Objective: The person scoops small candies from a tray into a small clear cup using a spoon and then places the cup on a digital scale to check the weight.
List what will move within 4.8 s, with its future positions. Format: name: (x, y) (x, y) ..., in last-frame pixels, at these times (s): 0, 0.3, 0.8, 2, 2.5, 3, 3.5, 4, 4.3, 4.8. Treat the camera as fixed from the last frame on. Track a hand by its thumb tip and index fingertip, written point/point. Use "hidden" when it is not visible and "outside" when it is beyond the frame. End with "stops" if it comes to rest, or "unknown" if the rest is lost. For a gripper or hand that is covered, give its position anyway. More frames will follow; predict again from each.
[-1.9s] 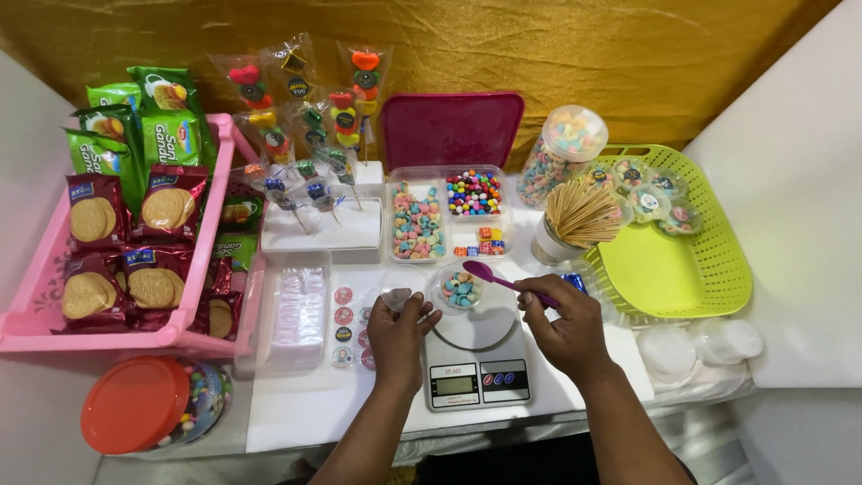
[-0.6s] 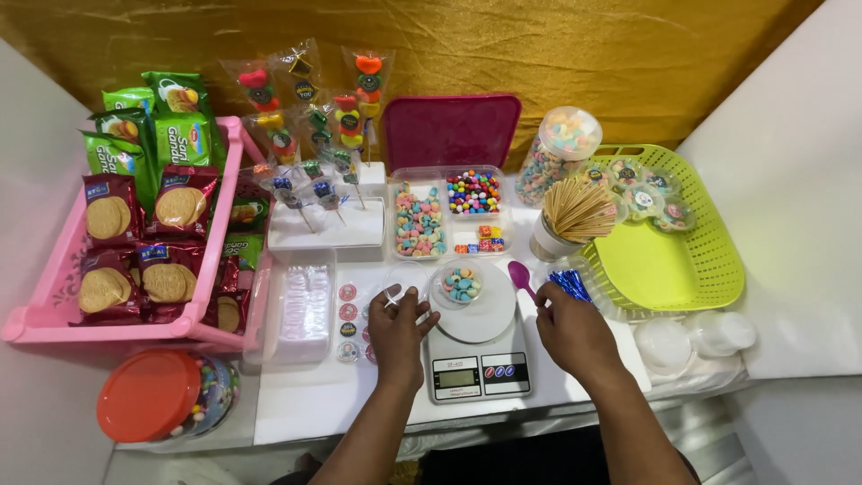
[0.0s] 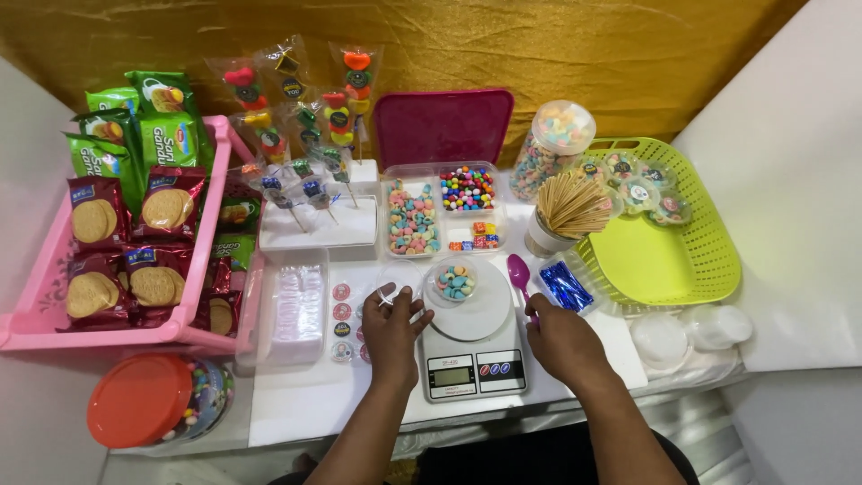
purple plastic spoon: (525, 294) (530, 294) (530, 265) stops
small clear cup of candies: (454, 283) (454, 283) (454, 283) (465, 282) (460, 286) (463, 288) (472, 292) (461, 316) (463, 315) (466, 298)
small clear round lid: (388, 296) (386, 297) (386, 297) (425, 285) (456, 283) (461, 283) (471, 288) (461, 312) (463, 311) (466, 294)
left hand: (408, 288)/(393, 286) (407, 288)/(393, 286) (408, 289)/(395, 286) (446, 293)/(419, 268) (463, 311)/(445, 277) (462, 310)/(447, 281) (471, 305)/(456, 277) (446, 283)/(450, 281) (449, 285)/(450, 284) (475, 305)/(450, 266)
right hand: (534, 326)/(531, 317) (540, 330)/(531, 315) (555, 309)/(560, 298) (492, 282)/(482, 264) (495, 280)/(478, 267) (490, 282)/(485, 264) (495, 284)/(482, 269) (482, 300)/(464, 287) (484, 299)/(467, 285) (488, 289)/(473, 271)

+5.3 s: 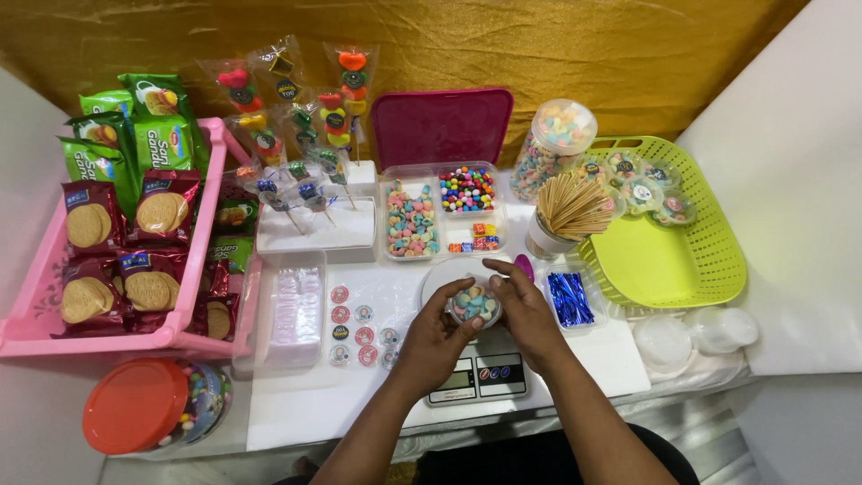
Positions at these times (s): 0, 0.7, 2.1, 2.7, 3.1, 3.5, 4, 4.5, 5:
small clear cup of candies: (473, 306) (479, 309) (480, 309) (485, 320) (478, 322) (469, 329) (477, 311) (470, 314) (476, 303)
small clear round lid: (473, 303) (479, 307) (480, 306) (485, 318) (478, 319) (469, 326) (477, 308) (470, 312) (476, 301)
left hand: (483, 315)/(475, 276) (489, 320)/(483, 277) (480, 313)/(463, 278) (487, 325)/(490, 299) (462, 299)/(461, 280) (452, 298)/(453, 292) (486, 317)/(458, 287) (449, 296)/(449, 288) (480, 313)/(470, 280)
right hand: (495, 279)/(481, 264) (494, 279)/(476, 280) (490, 277)/(471, 273) (491, 281)/(480, 301) (480, 287)/(460, 292) (470, 288)/(451, 289) (483, 281)/(464, 279) (475, 278)/(454, 278) (487, 274)/(465, 272)

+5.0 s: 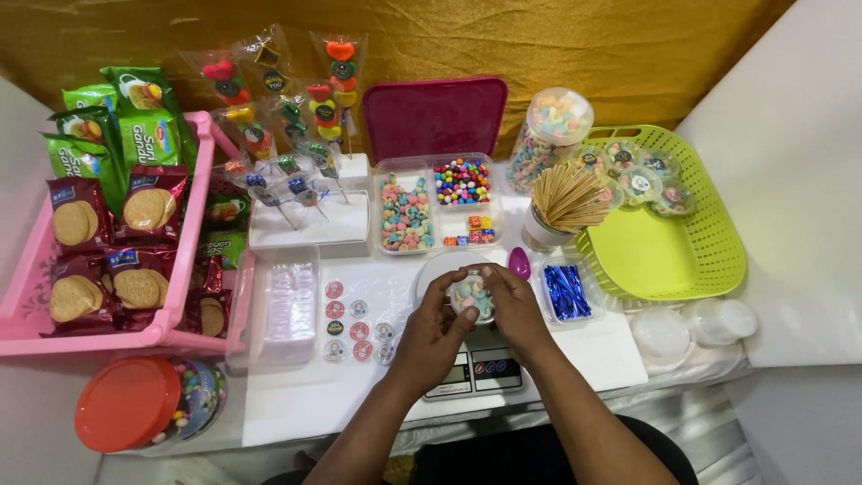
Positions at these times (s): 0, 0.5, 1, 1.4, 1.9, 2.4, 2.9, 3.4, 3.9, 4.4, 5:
small clear cup of candies: (470, 299) (470, 298) (464, 292) (459, 287) (468, 298) (459, 315) (460, 324) (457, 322) (449, 309) (447, 312) (459, 301)
small clear round lid: (470, 296) (470, 295) (464, 288) (459, 285) (468, 295) (459, 312) (460, 321) (457, 320) (449, 306) (447, 309) (459, 299)
left hand: (473, 309)/(465, 275) (473, 309)/(462, 271) (459, 302)/(448, 264) (456, 301)/(443, 261) (468, 311)/(456, 272) (436, 282)/(442, 281) (444, 285)/(454, 309) (437, 285)/(451, 309) (425, 278)/(440, 302) (425, 277)/(437, 303) (415, 276)/(449, 282)
right hand: (482, 269)/(460, 268) (487, 267)/(461, 260) (478, 286)/(469, 256) (475, 295)/(467, 262) (488, 278)/(473, 262) (467, 286)/(447, 267) (468, 296)/(449, 279) (462, 288)/(452, 297) (445, 321)/(436, 288) (463, 305)/(439, 283) (484, 283)/(458, 267)

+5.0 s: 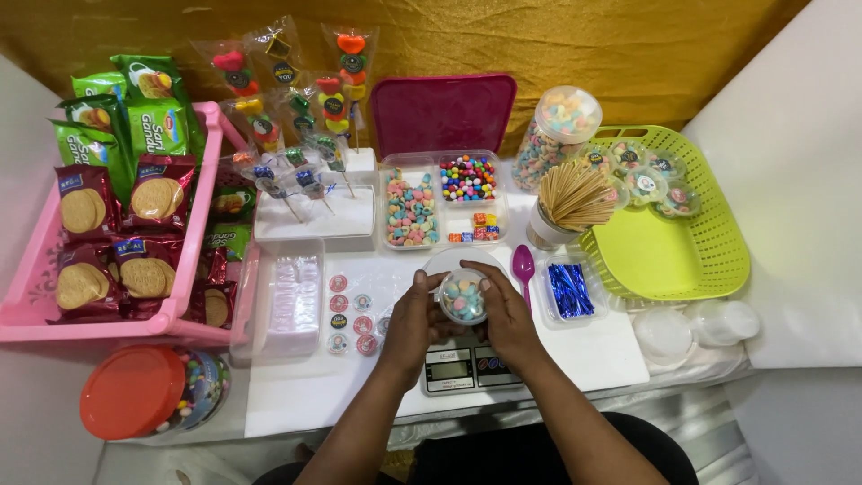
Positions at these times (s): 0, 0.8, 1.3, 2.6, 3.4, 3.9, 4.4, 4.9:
round white sticker: (384, 325) (384, 325) (384, 325) (384, 325) hidden hidden (427, 290) (472, 285)
left hand: (420, 272)/(453, 278) (446, 287)/(460, 293) (470, 303)/(468, 294) (375, 303)/(380, 285) (383, 335)/(382, 331) (385, 331)/(383, 335) (415, 296)/(419, 286) (453, 293)/(450, 272)
right hand: (489, 279)/(463, 263) (487, 281)/(461, 266) (497, 277)/(472, 262) (486, 279)/(481, 281) (491, 280)/(484, 280) (490, 282)/(484, 280) (496, 278)/(494, 272) (483, 283)/(477, 276)

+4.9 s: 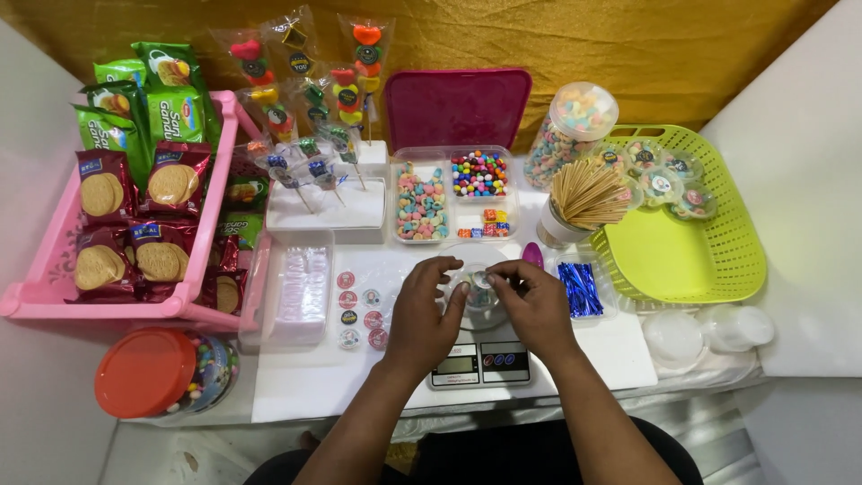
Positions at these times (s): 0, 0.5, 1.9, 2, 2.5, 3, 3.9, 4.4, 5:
left hand: (462, 287)/(459, 265) (476, 315)/(468, 263) (472, 313)/(464, 263) (470, 314)/(460, 259) (468, 307)/(465, 257) (468, 306)/(463, 263) (382, 256)/(380, 245) (387, 258)/(384, 247) (401, 261)/(399, 251)
right hand: (492, 278)/(486, 271) (489, 284)/(489, 282) (492, 272)/(485, 263) (496, 275)/(484, 263) (500, 279)/(494, 259) (498, 278)/(494, 263) (553, 258)/(545, 249) (551, 259)/(542, 249) (533, 263)/(525, 255)

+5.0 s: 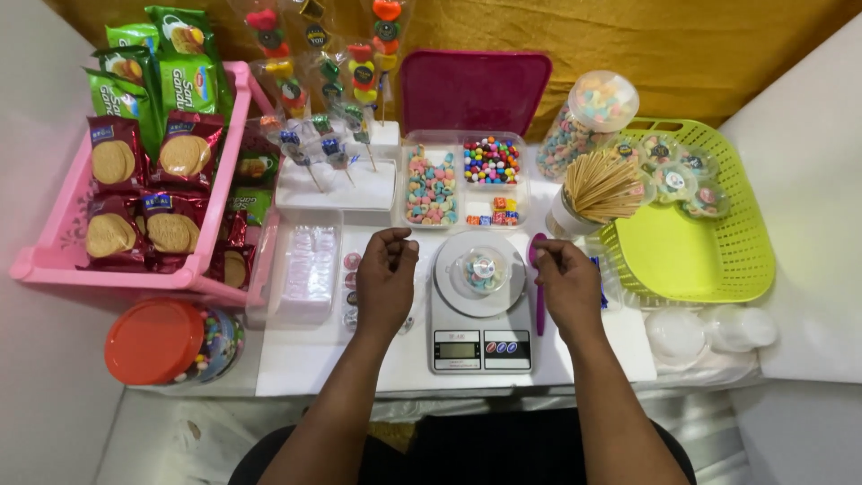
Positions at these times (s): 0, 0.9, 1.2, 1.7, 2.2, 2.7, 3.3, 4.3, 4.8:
small clear cup of candies: (481, 271) (481, 271) (485, 277) (673, 235) (696, 241) (709, 235) stops
small clear round lid: (481, 268) (482, 269) (485, 274) (674, 232) (698, 240) (711, 232) stops
round white sticker: (483, 268) (484, 269) (487, 274) (676, 232) (701, 239) (707, 237) (716, 234) stops
empty clear plastic cup: (754, 327) (754, 327) (754, 327) (754, 327) (754, 327) (754, 327) (754, 327) (738, 343) (644, 287)
left hand: (411, 245)/(409, 234) (452, 267)/(451, 255) (456, 265)/(452, 257) (460, 269)/(455, 261) stops
right hand: (542, 254)/(534, 245) (503, 272)/(508, 258) (509, 276)/(508, 264) (708, 238)/(700, 227) (728, 240)/(736, 234) (696, 243)/(718, 231) (672, 346)/(691, 331) (712, 365)/(729, 328) (634, 325)/(663, 236)

